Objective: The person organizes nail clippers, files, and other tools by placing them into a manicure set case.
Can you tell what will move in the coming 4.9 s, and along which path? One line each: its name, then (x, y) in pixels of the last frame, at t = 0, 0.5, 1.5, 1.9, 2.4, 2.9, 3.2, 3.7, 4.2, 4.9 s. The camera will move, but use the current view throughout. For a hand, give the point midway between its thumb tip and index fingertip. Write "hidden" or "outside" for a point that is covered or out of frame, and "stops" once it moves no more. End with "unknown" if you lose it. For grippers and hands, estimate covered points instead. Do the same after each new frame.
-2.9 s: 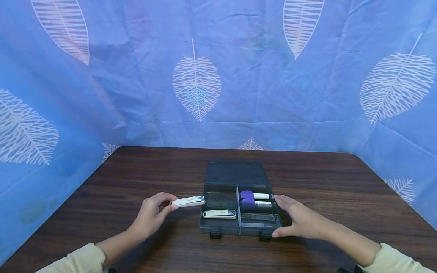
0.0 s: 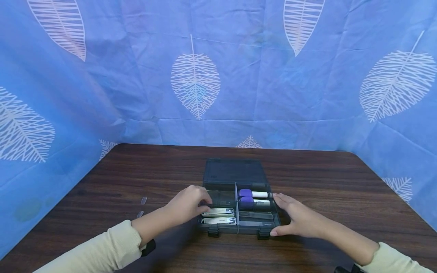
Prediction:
left hand: (216, 209) (202, 196) (156, 195) (147, 204) (143, 218) (143, 218) (143, 219) (144, 219) (145, 218) (150, 215)

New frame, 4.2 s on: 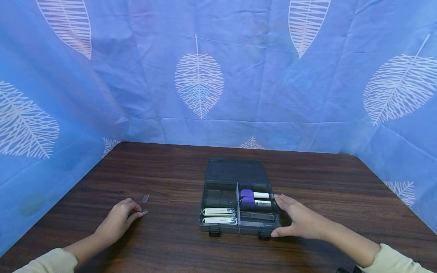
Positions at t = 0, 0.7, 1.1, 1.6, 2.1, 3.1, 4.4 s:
clear plastic nail tip: (144, 212) (149, 211) (156, 205) (167, 197) (177, 196) (208, 188) (228, 197)
left hand: (147, 216) (152, 214) (159, 207) (171, 200) (180, 198) (211, 191) (231, 198)

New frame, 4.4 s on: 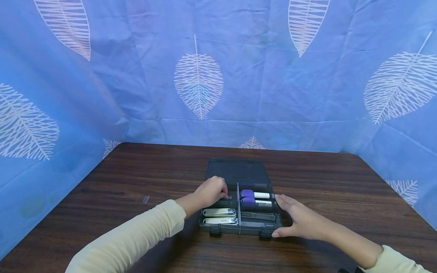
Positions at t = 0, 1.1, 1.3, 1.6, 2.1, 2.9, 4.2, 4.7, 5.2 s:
clear plastic nail tip: (145, 199) (145, 199) (145, 199) (145, 199) (146, 199) (146, 199) (151, 198) (155, 187) (165, 185)
left hand: (232, 198) (221, 182) (215, 181) (201, 182) (174, 183) (150, 201) (153, 200) (157, 190) (167, 188)

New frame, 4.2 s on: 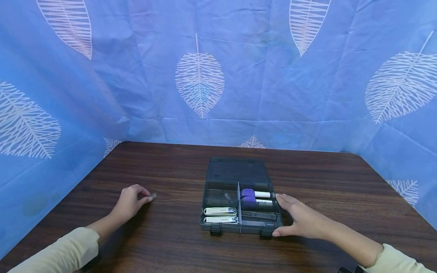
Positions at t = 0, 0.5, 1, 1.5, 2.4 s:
clear plastic nail tip: (152, 196) (156, 186) (166, 184) (182, 186) hidden
left hand: (155, 199) (158, 188) (168, 187) (185, 189) unknown

